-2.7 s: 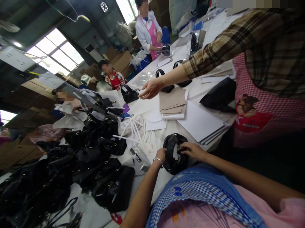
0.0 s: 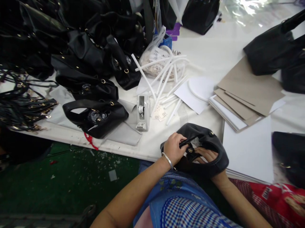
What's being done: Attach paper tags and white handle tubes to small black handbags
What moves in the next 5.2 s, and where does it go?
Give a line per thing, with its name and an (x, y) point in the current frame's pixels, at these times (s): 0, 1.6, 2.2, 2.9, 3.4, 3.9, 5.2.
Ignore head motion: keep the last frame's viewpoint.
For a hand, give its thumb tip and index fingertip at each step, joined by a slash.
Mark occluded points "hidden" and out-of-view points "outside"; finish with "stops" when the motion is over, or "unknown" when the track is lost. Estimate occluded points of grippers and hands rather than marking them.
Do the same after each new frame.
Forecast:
small black handbag: (198, 151) (200, 151) (195, 148) (200, 141) (195, 140) (195, 140) (201, 142)
left hand: (188, 146)/(187, 141) (190, 148)/(191, 143) (184, 134)/(184, 126) (196, 125)/(198, 120) (172, 119)/(171, 117) (159, 102)/(159, 99) (192, 152)/(184, 136)

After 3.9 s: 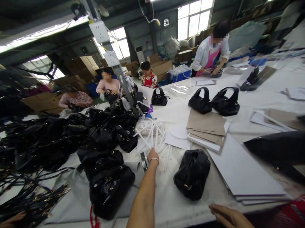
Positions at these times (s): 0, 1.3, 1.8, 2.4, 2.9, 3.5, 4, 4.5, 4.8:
small black handbag: (192, 174) (197, 173) (197, 173) (198, 174) (197, 175) (202, 177) (200, 177) (207, 180) (206, 181)
white handle tube: hidden (182, 172) (180, 169) (177, 173) (180, 173) (184, 170) (186, 170) (203, 170) (203, 176)
left hand: (156, 152)/(155, 150) (179, 175)/(175, 168) (174, 176)/(172, 170) (179, 178)/(176, 174) (180, 181)/(175, 172) (185, 177)/(181, 170) (185, 177)/(182, 172) (204, 175)/(202, 171) (205, 180)/(207, 176)
right hand: (214, 213)/(208, 207) (213, 184)/(203, 172) unknown

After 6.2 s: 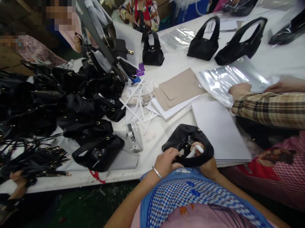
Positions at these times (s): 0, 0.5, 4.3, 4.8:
small black handbag: (187, 145) (186, 142) (154, 54) (167, 93)
white handle tube: (195, 151) (188, 147) hidden hidden
right hand: (195, 148)/(191, 148) (188, 149)/(184, 145) (158, 36)/(158, 32) (172, 72)/(170, 71)

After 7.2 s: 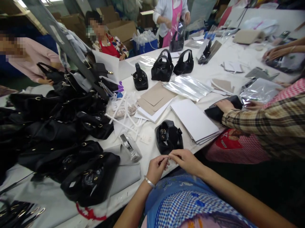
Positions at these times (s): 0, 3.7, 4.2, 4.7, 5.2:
white paper barcode tag: (167, 161) (178, 165) (177, 161) stops
left hand: (168, 159)/(171, 157) (177, 153)/(176, 151) (175, 154)/(176, 153) (177, 157)/(177, 156) (173, 156)/(173, 156)

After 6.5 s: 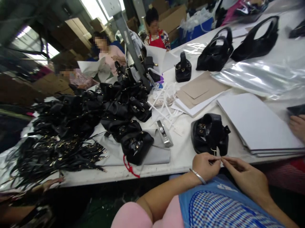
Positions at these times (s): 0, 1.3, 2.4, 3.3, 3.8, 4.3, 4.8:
white paper barcode tag: (221, 163) (247, 162) (211, 134) hidden hidden (208, 132) (217, 134)
left hand: (220, 161)/(222, 158) (220, 141)/(210, 129) (205, 137)/(207, 134) (207, 137)/(211, 132) (207, 137)/(215, 132) (202, 136)/(210, 133) (202, 139)/(210, 137)
right hand: (225, 161)/(224, 159) (243, 160)/(236, 157) (225, 131)/(215, 129) (224, 135)/(212, 128) (223, 134)/(211, 130) (215, 136)/(209, 133) (229, 145)/(221, 135)

